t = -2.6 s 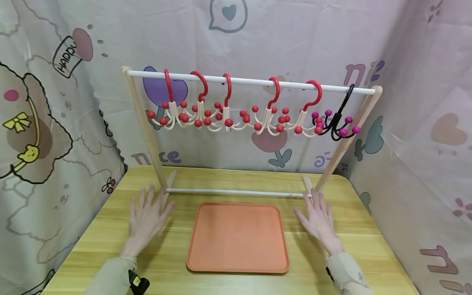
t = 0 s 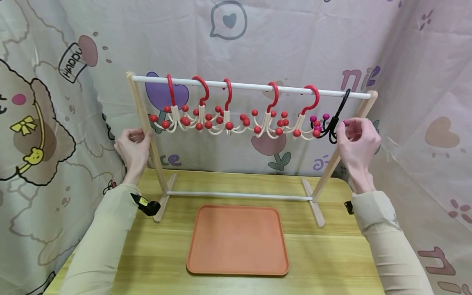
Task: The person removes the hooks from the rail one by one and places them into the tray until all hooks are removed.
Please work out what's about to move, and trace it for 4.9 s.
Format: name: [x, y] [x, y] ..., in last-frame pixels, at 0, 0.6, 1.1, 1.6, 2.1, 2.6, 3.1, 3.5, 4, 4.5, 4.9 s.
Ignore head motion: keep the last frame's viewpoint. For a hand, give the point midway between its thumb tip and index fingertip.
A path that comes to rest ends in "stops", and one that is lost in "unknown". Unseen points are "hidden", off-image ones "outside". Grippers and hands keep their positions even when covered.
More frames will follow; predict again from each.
black multi-prong hook with magenta balls: [333, 124] [333, 122] [333, 123] [334, 120] [335, 116] [338, 113] [342, 114] [346, 122] [342, 140] [323, 160] [295, 171]
right hand: [343, 121] [339, 105] [339, 105] [342, 103] [344, 102] [351, 98] [360, 95] [368, 101] [364, 121] [340, 145] [307, 161]

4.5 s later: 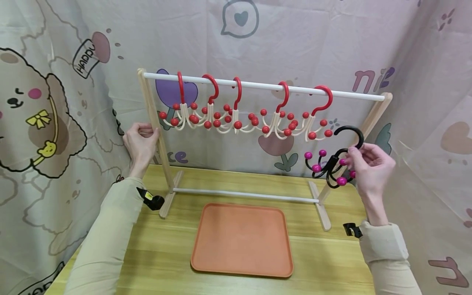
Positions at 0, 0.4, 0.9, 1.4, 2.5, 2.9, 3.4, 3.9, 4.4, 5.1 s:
black multi-prong hook with magenta balls: [333, 162] [303, 172] [269, 186] [243, 200] [219, 211] stops
right hand: [351, 148] [316, 163] [277, 177] [246, 193] [219, 207] [218, 209] [217, 210] [217, 210] [217, 209] [228, 205]

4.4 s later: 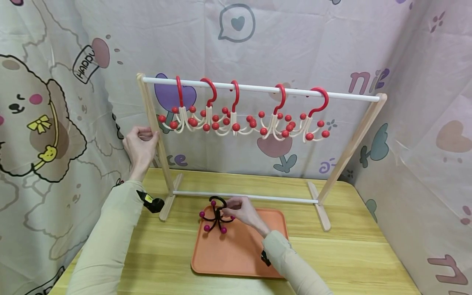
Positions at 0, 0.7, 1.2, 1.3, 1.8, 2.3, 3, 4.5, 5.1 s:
red and cream multi-prong hook: [308, 124] [308, 124] [308, 124] [308, 124] [308, 124] [308, 124] [308, 123] [315, 119] [319, 126]
right hand: [217, 211] [228, 207] [247, 188] [252, 182] [276, 151] [315, 115] [320, 102] [332, 98] [338, 109]

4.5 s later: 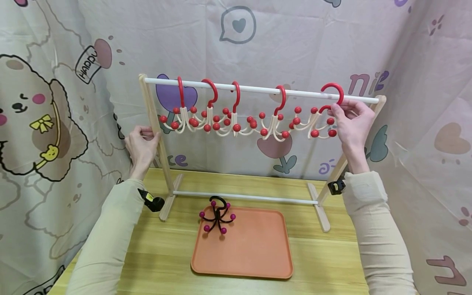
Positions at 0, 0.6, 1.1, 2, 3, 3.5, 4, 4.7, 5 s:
red and cream multi-prong hook: [315, 120] [319, 127] [310, 150] [274, 186] [249, 208] [246, 214] [245, 216] stops
right hand: [332, 99] [338, 110] [325, 137] [281, 176] [252, 201] [248, 208] [246, 211] stops

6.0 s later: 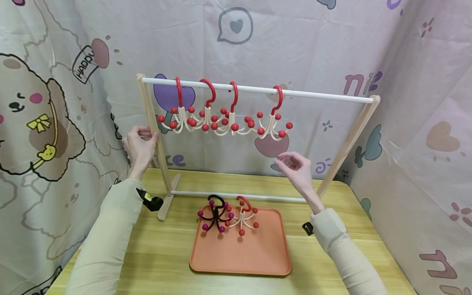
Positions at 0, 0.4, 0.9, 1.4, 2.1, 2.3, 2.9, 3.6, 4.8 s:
red and cream multi-prong hook: [271, 122] [271, 122] [271, 122] [271, 122] [271, 122] [271, 122] [274, 119] [284, 128] [277, 192]
right hand: [274, 161] [287, 133] [280, 113] [274, 107] [273, 106] [273, 105] [278, 104] [291, 119] [282, 184]

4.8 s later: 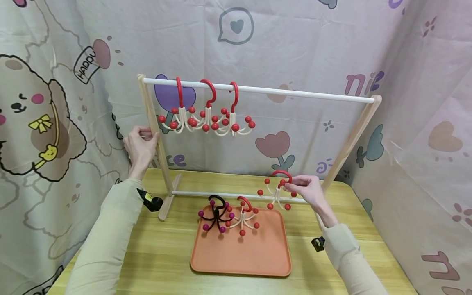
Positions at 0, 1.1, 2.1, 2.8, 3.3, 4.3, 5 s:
red and cream multi-prong hook: [277, 193] [272, 215] stops
right hand: [283, 185] [276, 210] [274, 212] [275, 211] [277, 185] [241, 107] [228, 100]

